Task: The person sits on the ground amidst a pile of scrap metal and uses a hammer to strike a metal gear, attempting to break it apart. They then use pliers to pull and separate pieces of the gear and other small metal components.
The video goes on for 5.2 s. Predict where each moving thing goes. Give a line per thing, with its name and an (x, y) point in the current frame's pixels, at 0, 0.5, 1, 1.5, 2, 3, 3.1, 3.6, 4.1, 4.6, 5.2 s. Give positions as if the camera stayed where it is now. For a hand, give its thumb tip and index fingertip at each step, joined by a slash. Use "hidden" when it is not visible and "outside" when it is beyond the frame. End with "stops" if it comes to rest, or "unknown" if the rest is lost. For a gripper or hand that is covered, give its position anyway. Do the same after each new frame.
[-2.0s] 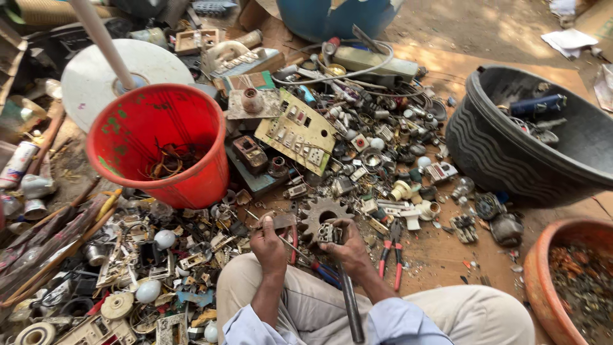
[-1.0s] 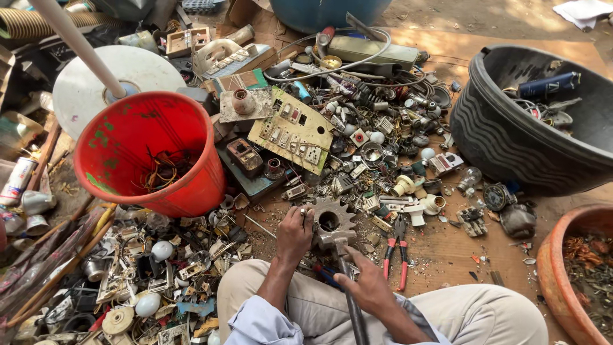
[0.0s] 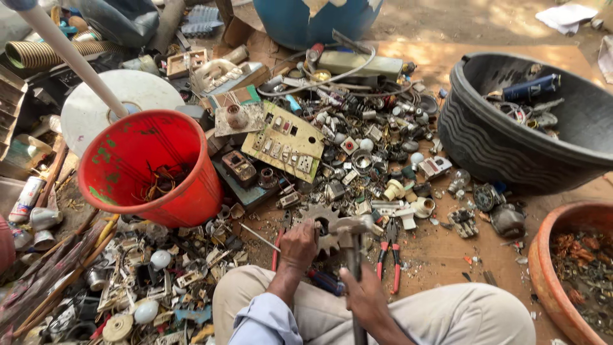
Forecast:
metal hammer: (353, 264) (343, 243) (348, 237) (321, 230) (347, 228) (398, 233) (346, 227) (391, 223) (356, 221) (342, 263) (363, 267)
small metal socket fitting: (314, 226) hidden hidden hidden hidden hidden hidden hidden (300, 215) (300, 218) (300, 221)
left hand: (316, 222)/(310, 218) (310, 226)/(307, 224) (310, 225)/(303, 220) (304, 222)/(305, 224) (308, 221)/(305, 214) (307, 222)/(304, 216) (307, 222)/(304, 215) (310, 220)/(307, 218) (306, 217)/(303, 217) (301, 236)/(304, 227) (302, 232)/(300, 210)
right hand: (343, 269)/(348, 265) (341, 266)/(353, 242) (342, 260)/(352, 236) (325, 254)/(333, 229) (335, 252)/(343, 229) (353, 251)/(357, 237) (338, 249)/(344, 238) (348, 248)/(350, 234) (349, 254)/(361, 231) (344, 285)/(346, 264) (352, 266)/(359, 265)

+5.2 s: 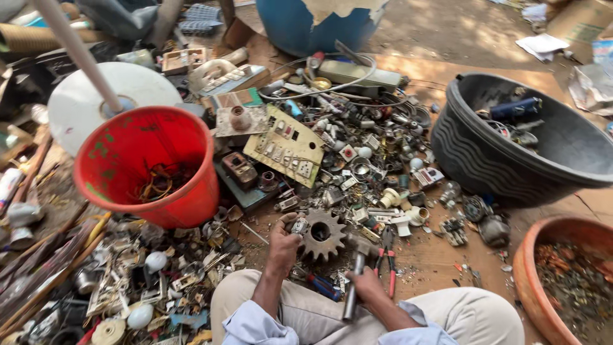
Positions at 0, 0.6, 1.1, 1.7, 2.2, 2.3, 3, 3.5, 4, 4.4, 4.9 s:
metal hammer: (356, 273) (355, 280) (355, 280) (355, 280) (355, 280) (355, 280) (355, 280) (355, 280) (354, 284) (354, 286) (356, 279)
small metal socket fitting: (298, 226) (352, 247) (287, 232) (294, 222) (291, 227) (289, 229) (298, 224) (299, 222) (335, 245) (304, 223) (303, 228)
left hand: (300, 237)/(298, 215) (344, 263)/(348, 233) (296, 233)/(289, 225) (300, 224)/(293, 217) (297, 227)/(292, 222) (295, 228)/(290, 223) (305, 223)/(302, 219) (307, 222)/(304, 218) (337, 241)/(335, 237) (309, 223)/(308, 218) (299, 242)/(300, 230)
right hand: (346, 272)/(353, 271) (347, 253)/(348, 240) (438, 167)/(435, 164) (406, 167)/(412, 168) (430, 198)/(434, 206) (429, 225)/(433, 231) (365, 192)/(367, 194) (369, 200)/(372, 197) (351, 236)/(351, 233) (348, 252)/(353, 236) (354, 273)/(369, 258)

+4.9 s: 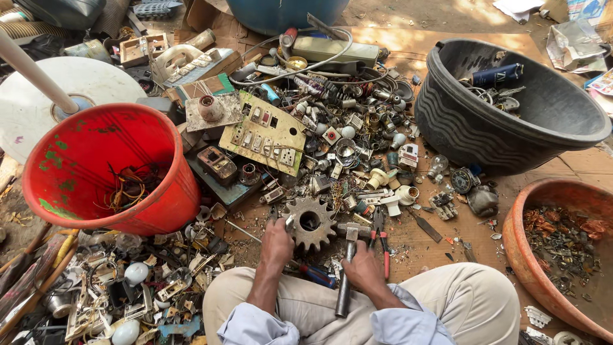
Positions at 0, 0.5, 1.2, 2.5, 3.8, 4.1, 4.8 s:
metal hammer: (347, 265) (353, 263) (331, 221) (327, 264) (324, 248) stops
small metal socket fitting: (287, 220) (286, 224) (284, 222) (316, 242) (308, 229) (310, 247) (273, 225)
left hand: (285, 235)/(285, 222) (284, 236)/(288, 228) (287, 233)/(288, 233) (311, 240)/(318, 240) (298, 227)/(304, 224) (309, 234)/(312, 237) (261, 217)/(265, 216)
right hand: (344, 260)/(357, 244) (345, 257)/(346, 260) (331, 251)/(338, 226) (326, 242)/(317, 233) (309, 243)/(306, 243) (315, 257)/(315, 252) (343, 264)/(339, 262)

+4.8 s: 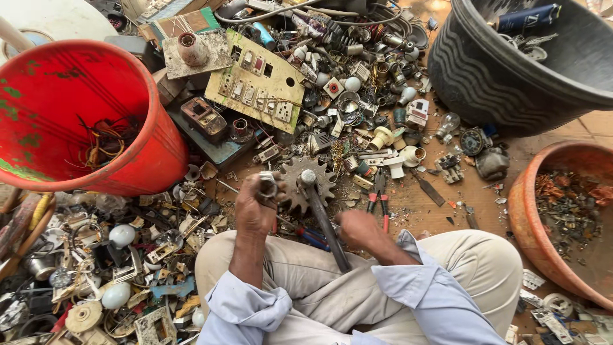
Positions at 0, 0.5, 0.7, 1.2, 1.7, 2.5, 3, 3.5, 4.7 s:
small metal socket fitting: (267, 186) (229, 190) (230, 188) (235, 180) (246, 183) (258, 194) (255, 189) (269, 190) (297, 196)
long blue-handled screwdriver: (295, 229) (288, 226) (294, 229) (415, 175) stops
small green-handled screwdriver: hidden hidden hidden hidden hidden hidden (290, 230) (339, 217) (324, 212)
left hand: (254, 177)/(258, 175) (218, 186)/(217, 183) (216, 181)/(220, 176) (221, 176)/(222, 173) (241, 179)/(237, 171) (251, 187)/(248, 179) (242, 178)/(247, 175) (266, 184)/(265, 167) (286, 182)/(308, 181)
right hand: (342, 226)/(338, 223) (304, 236)/(305, 232) (306, 238)/(311, 233) (414, 195)/(424, 198) (331, 231)/(330, 223) (285, 233)/(285, 240) (307, 231)/(299, 225) (334, 224)/(333, 223) (329, 218)/(327, 207)

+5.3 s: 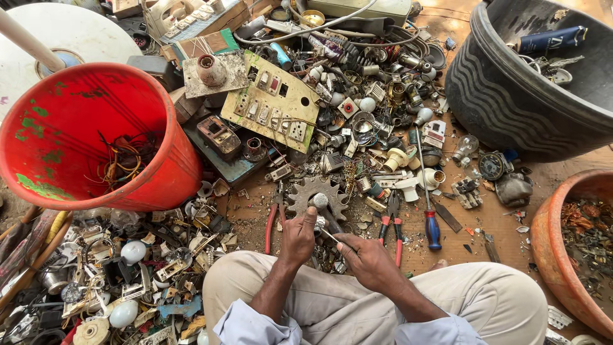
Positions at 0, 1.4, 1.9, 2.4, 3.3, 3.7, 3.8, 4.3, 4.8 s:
small metal socket fitting: (314, 220) (328, 233) (317, 220) (320, 224) (324, 225) (326, 226) (325, 228) (323, 228) (320, 235)
small green-handled screwdriver: (335, 240) (343, 232) (372, 210) (333, 237) (334, 234) hidden hidden hidden hidden
left hand: (311, 209)/(323, 227) (321, 217)/(336, 229) (305, 211)/(318, 220) (310, 210)/(319, 222) (320, 222)/(324, 229) (315, 223)/(321, 229) (314, 223)/(320, 231) (312, 225)/(321, 233) (303, 225)/(321, 227)
right hand: (339, 246)/(335, 238) (339, 238)/(340, 241) (361, 216)/(355, 213) (334, 241)/(325, 235) (336, 239)/(335, 247) (333, 240)/(336, 229) (331, 240)/(334, 230) (330, 236)/(335, 241) (333, 236)/(337, 227)

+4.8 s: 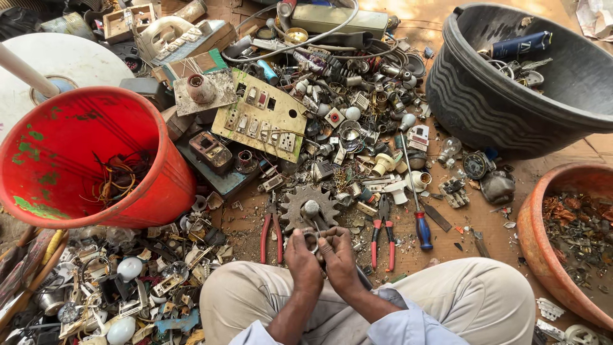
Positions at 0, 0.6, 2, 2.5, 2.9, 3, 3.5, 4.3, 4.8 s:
thin metal strip: hidden hidden hidden hidden hidden hidden (349, 193) (310, 238) (307, 242)
left hand: (294, 231)/(312, 232) (287, 222)/(310, 228) (270, 220)/(269, 221) (256, 198)/(258, 197) (263, 195)/(259, 197) (264, 196)/(260, 198) (262, 205)/(263, 206) (281, 238)/(294, 257) (297, 240)/(297, 244)
right hand: (323, 240)/(327, 232) (321, 241)/(317, 236) (357, 205)/(359, 203) (350, 213)/(354, 212) (361, 207)/(361, 203) (361, 206)/(360, 198) (354, 188)/(352, 191) (335, 252)/(327, 249) (287, 278)/(282, 268)

